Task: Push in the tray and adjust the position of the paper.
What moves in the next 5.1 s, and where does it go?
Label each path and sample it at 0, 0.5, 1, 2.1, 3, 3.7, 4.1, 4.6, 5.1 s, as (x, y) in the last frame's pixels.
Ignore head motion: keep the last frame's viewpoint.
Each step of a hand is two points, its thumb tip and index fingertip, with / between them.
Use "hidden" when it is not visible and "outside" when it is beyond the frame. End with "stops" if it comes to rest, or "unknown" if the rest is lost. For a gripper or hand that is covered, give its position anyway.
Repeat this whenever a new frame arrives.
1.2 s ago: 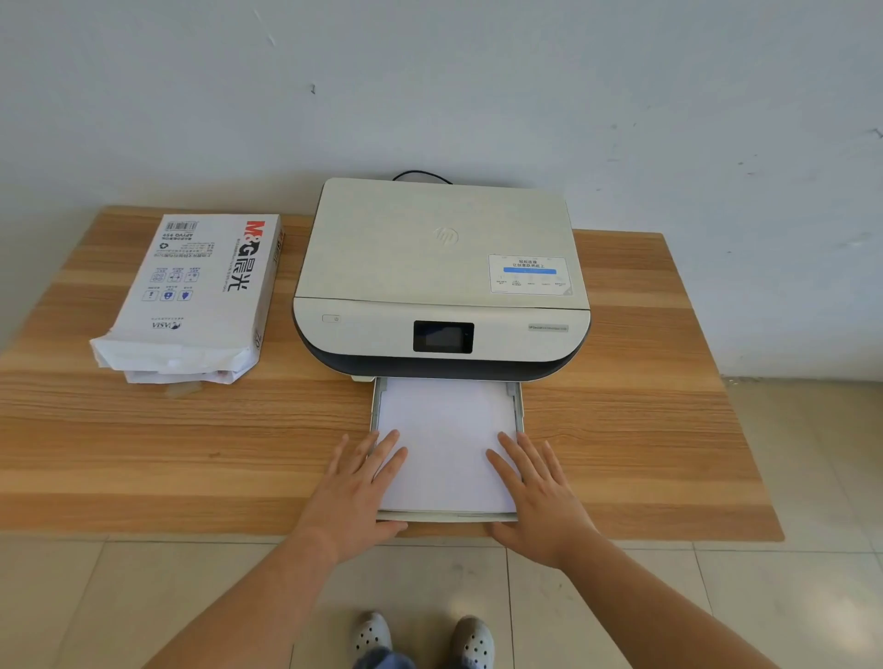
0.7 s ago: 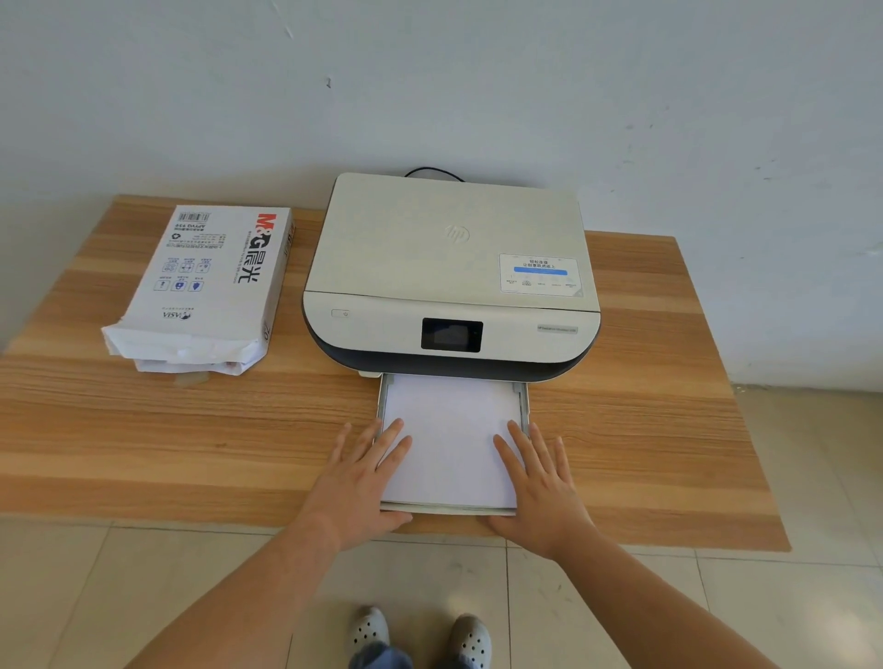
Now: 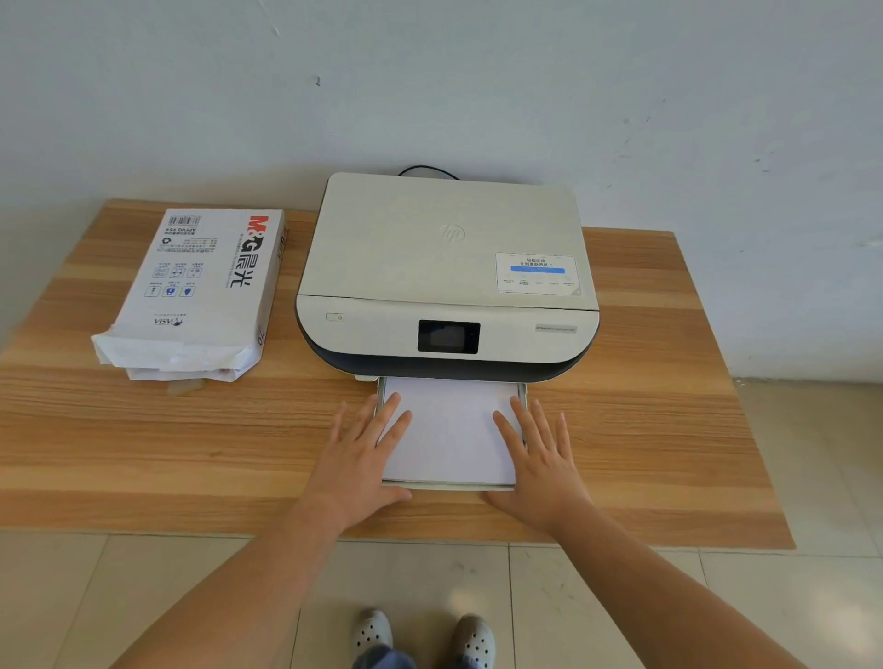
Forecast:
printer paper tray with white paper: (450, 433) (449, 422) (447, 406) (448, 389) (449, 386) (449, 380) stops
left hand: (416, 487)/(407, 406) (418, 462)/(405, 376) (417, 434)/(407, 352) (414, 407)/(409, 325) (406, 404)/(409, 326) (411, 394)/(412, 324) (410, 387)/(411, 323) (412, 387)/(412, 322) (437, 382)/(415, 322)
right hand: (480, 485)/(499, 408) (481, 464)/(495, 384) (482, 441)/(487, 363) (484, 411)/(493, 330) (484, 406)/(493, 331) (487, 392)/(492, 329) (488, 383)/(491, 324) (488, 385)/(490, 324) (481, 394)/(489, 328)

